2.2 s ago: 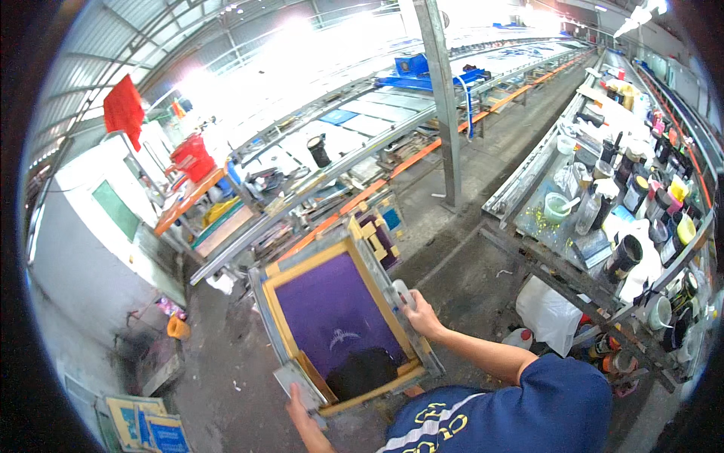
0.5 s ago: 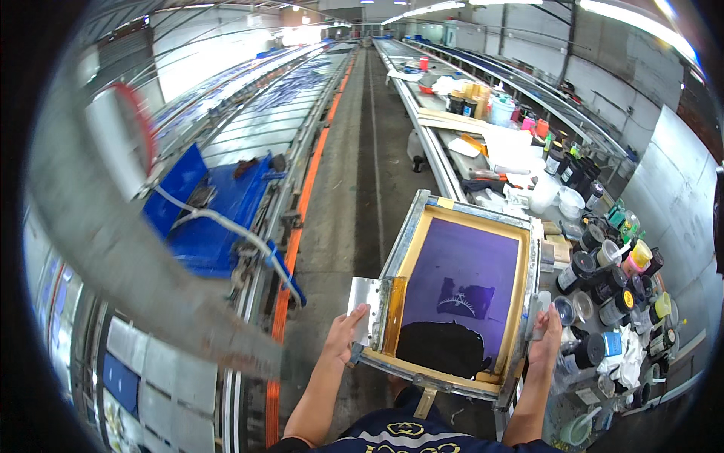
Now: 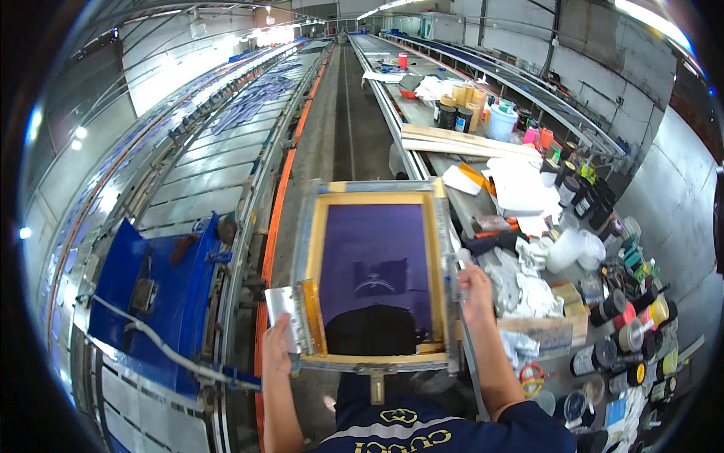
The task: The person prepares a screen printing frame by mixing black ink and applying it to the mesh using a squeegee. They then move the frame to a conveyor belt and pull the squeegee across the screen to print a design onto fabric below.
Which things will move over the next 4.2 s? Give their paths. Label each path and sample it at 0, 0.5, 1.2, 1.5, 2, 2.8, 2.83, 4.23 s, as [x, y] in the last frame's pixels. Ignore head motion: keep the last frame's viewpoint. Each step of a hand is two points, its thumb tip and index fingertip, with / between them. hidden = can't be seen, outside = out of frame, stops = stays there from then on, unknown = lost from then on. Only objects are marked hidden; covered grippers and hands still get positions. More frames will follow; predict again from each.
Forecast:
screen printing frame with purple mesh: [374, 279] [318, 157] [333, 100] [322, 95] [331, 74] [325, 61] [325, 60] [332, 48]
metal-handled squeegee: [294, 318] [260, 193] [288, 118] [284, 113] [301, 85] [303, 71] [303, 69] [316, 53]
left hand: [280, 316]/[289, 315] [249, 190]/[255, 195] [282, 113]/[281, 121] [280, 107]/[278, 113] [296, 81]/[296, 86] [300, 67]/[299, 72] [301, 66]/[299, 70] [315, 51]/[315, 54]
right hand: [466, 263]/[465, 277] [370, 144]/[368, 153] [357, 91]/[360, 95] [340, 83]/[341, 86] [349, 70]/[348, 72] [339, 55]/[337, 57] [339, 54]/[338, 56] [341, 45]/[342, 46]

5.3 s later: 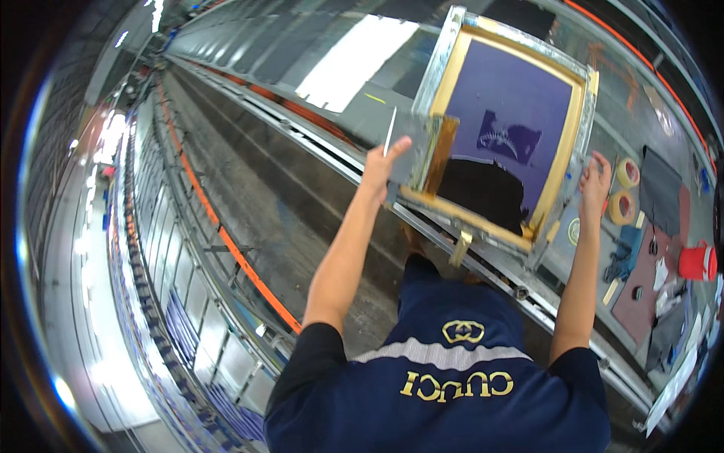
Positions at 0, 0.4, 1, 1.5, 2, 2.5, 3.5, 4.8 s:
screen printing frame with purple mesh: [503, 136] [488, 133] [476, 138] [475, 139] [476, 140] [478, 137] [477, 139] [376, 73]
metal-handled squeegee: [420, 151] [422, 126] [437, 129] [453, 168] [471, 146] [481, 132] [454, 168] [355, 91]
left hand: [407, 141]/[410, 146] [415, 115]/[420, 122] [429, 132]/[428, 125] [443, 165]/[450, 164] [457, 147]/[471, 146] [473, 126]/[482, 127] [445, 165]/[457, 166] [346, 101]/[354, 88]
right hand: [593, 159]/[594, 152] [561, 164]/[559, 161] [543, 165]/[542, 164] [540, 163]/[539, 162] [539, 166]/[537, 165] [541, 163]/[540, 164] [540, 167]/[539, 169] [447, 79]/[445, 78]

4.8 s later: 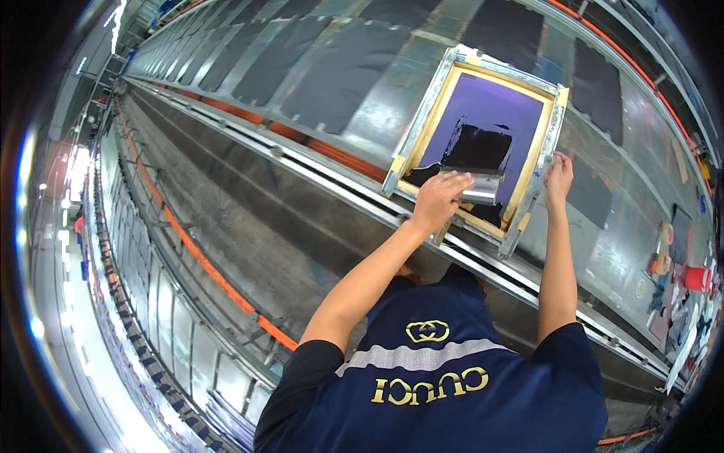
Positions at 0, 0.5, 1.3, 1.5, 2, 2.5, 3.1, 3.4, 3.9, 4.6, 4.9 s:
screen printing frame with purple mesh: [477, 145] [362, 110] [338, 106] [341, 107] [341, 104] [341, 104] [340, 103] [342, 107] [289, 81] [275, 86] [275, 84]
metal-handled squeegee: [471, 185] [336, 132] [322, 126] [321, 135] [335, 107] [342, 96] [345, 89] [319, 128] [273, 108] [255, 103] [276, 71]
left hand: [455, 197]/[471, 182] [323, 145]/[329, 129] [314, 126]/[320, 124] [312, 133]/[324, 133] [325, 109]/[335, 105] [333, 95]/[343, 93] [338, 89]/[346, 86] [312, 131]/[320, 127] [266, 115]/[273, 105] [248, 108]/[256, 100] [271, 73]/[277, 69]
right hand: [556, 157]/[551, 154] [428, 111]/[426, 110] [394, 106]/[396, 106] [396, 108]/[398, 109] [394, 108]/[395, 109] [394, 108]/[396, 108] [394, 107]/[397, 108] [398, 109]/[400, 110] [338, 78]/[342, 79] [309, 81]/[312, 81] [307, 80]/[310, 81]

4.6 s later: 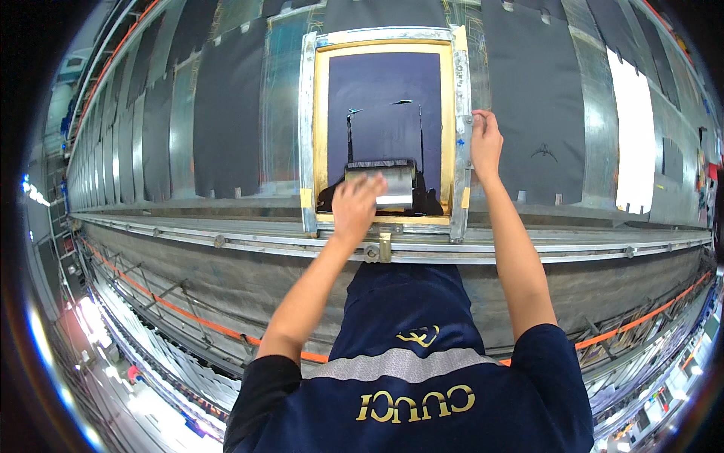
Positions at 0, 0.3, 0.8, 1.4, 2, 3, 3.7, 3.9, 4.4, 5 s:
screen printing frame with purple mesh: [385, 133] [385, 129] [386, 129] [384, 131] [236, 144] [232, 147] [234, 147] [239, 147] [172, 161] [159, 168]
metal-handled squeegee: [380, 186] [383, 108] [385, 138] [385, 185] [243, 190] [230, 155] [233, 159] [233, 190] [179, 197] [160, 207]
left hand: [367, 198]/[386, 181] [370, 114]/[382, 102] [370, 145]/[381, 134] [375, 195]/[390, 180] [240, 205]/[243, 186] [223, 164]/[229, 153] [224, 164]/[231, 156] [229, 200]/[233, 188] [179, 207]/[178, 193] [160, 215]/[160, 206]
right hand: [480, 116]/[477, 114] [478, 116]/[476, 115] [481, 117]/[479, 114] [479, 113]/[478, 111] [306, 113]/[309, 111] [283, 123]/[288, 121] [285, 122]/[290, 121] [292, 119]/[296, 116] [203, 132]/[208, 128] [183, 146]/[188, 144]

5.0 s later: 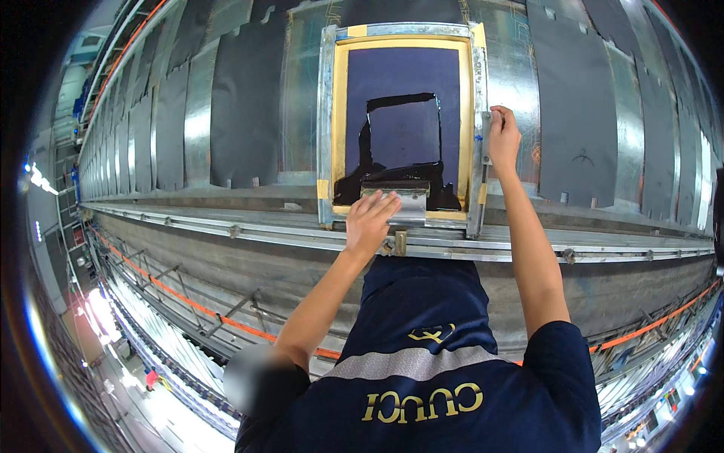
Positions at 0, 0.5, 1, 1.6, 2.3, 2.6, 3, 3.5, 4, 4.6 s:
screen printing frame with purple mesh: [403, 129] [402, 126] [403, 127] [386, 124] [250, 141] [255, 140] [252, 140] [251, 140] [237, 141] [168, 160]
metal-handled squeegee: [394, 202] [404, 124] [404, 105] [390, 189] [242, 200] [244, 163] [248, 149] [248, 125] [240, 187] [171, 192]
left hand: [382, 215]/[400, 199] [391, 128]/[402, 120] [393, 107]/[403, 100] [380, 205]/[395, 184] [240, 210]/[241, 195] [238, 168]/[244, 159] [241, 153]/[247, 146] [240, 130]/[247, 123] [236, 196]/[238, 182] [172, 199]/[169, 189]
right hand: [496, 112]/[494, 111] [496, 115]/[494, 113] [496, 114]/[493, 111] [493, 98]/[491, 95] [303, 113]/[307, 111] [308, 115]/[312, 113] [306, 115]/[310, 113] [305, 115]/[309, 113] [295, 102]/[301, 100] [192, 140]/[196, 138]

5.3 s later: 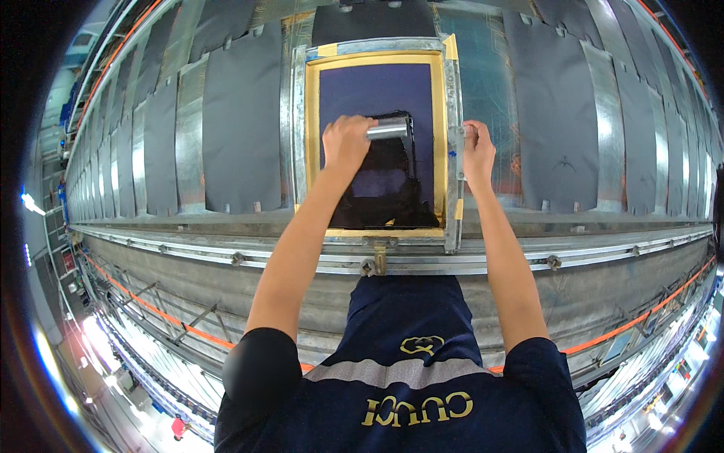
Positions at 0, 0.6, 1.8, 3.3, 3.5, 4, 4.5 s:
screen printing frame with purple mesh: [377, 144] [379, 144] [253, 155] [258, 152] [224, 157] [145, 171] [160, 169]
metal-handled squeegee: [377, 129] [378, 127] [243, 216] [245, 199] [228, 206] [154, 207] [162, 202]
left hand: [362, 128]/[374, 121] [365, 128]/[377, 123] [241, 229]/[242, 213] [242, 203]/[245, 196] [226, 216]/[225, 201] [153, 216]/[152, 204] [157, 207]/[159, 200]
right hand: [469, 126]/[467, 123] [471, 127]/[469, 125] [314, 126]/[317, 124] [320, 126]/[322, 124] [286, 116]/[291, 113] [170, 155]/[174, 151] [182, 150]/[184, 147]

